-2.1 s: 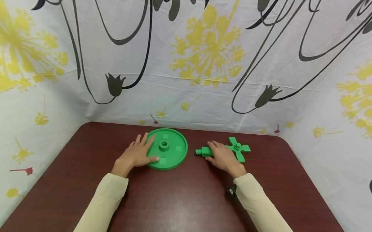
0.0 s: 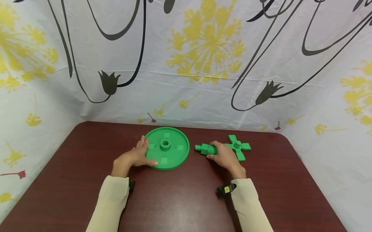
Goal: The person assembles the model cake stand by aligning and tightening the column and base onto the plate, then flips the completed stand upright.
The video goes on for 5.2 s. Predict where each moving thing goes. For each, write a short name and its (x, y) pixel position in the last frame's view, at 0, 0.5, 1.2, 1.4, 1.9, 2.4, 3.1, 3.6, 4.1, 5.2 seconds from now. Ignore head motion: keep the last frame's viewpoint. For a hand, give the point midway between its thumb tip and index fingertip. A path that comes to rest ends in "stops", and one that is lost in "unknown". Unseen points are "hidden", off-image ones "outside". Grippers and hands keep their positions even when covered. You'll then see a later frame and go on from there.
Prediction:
green round plate: (166, 148) (167, 148) (169, 148) (170, 148) (176, 147) stops
green threaded column: (206, 150) (204, 143) (194, 134) (192, 132) (184, 133) (179, 135) (178, 135) (179, 136) stops
left hand: (156, 150) (158, 150) (158, 150) (159, 150) (165, 150) stops
right hand: (212, 150) (208, 143) (199, 133) (197, 129) (188, 130) (184, 132) (182, 133) stops

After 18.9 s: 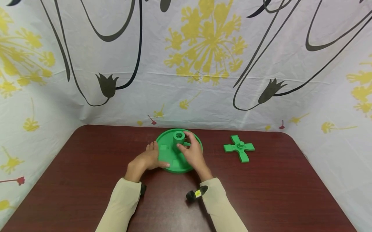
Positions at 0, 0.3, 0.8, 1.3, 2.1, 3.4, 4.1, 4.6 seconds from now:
right hand: (183, 138) (183, 137) (183, 136) (183, 136) (181, 137) (194, 134) (247, 131) (263, 141)

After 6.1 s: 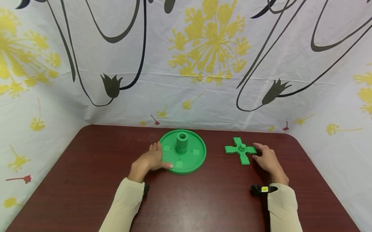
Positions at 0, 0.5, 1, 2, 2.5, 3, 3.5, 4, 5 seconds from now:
green cross-shaped base: (241, 150) (240, 151) (238, 149) (236, 140) (227, 136) (207, 134) (192, 133) (186, 131) (182, 133)
right hand: (257, 150) (255, 152) (252, 153) (248, 138) (238, 129) (215, 125) (197, 127) (187, 130) (182, 137)

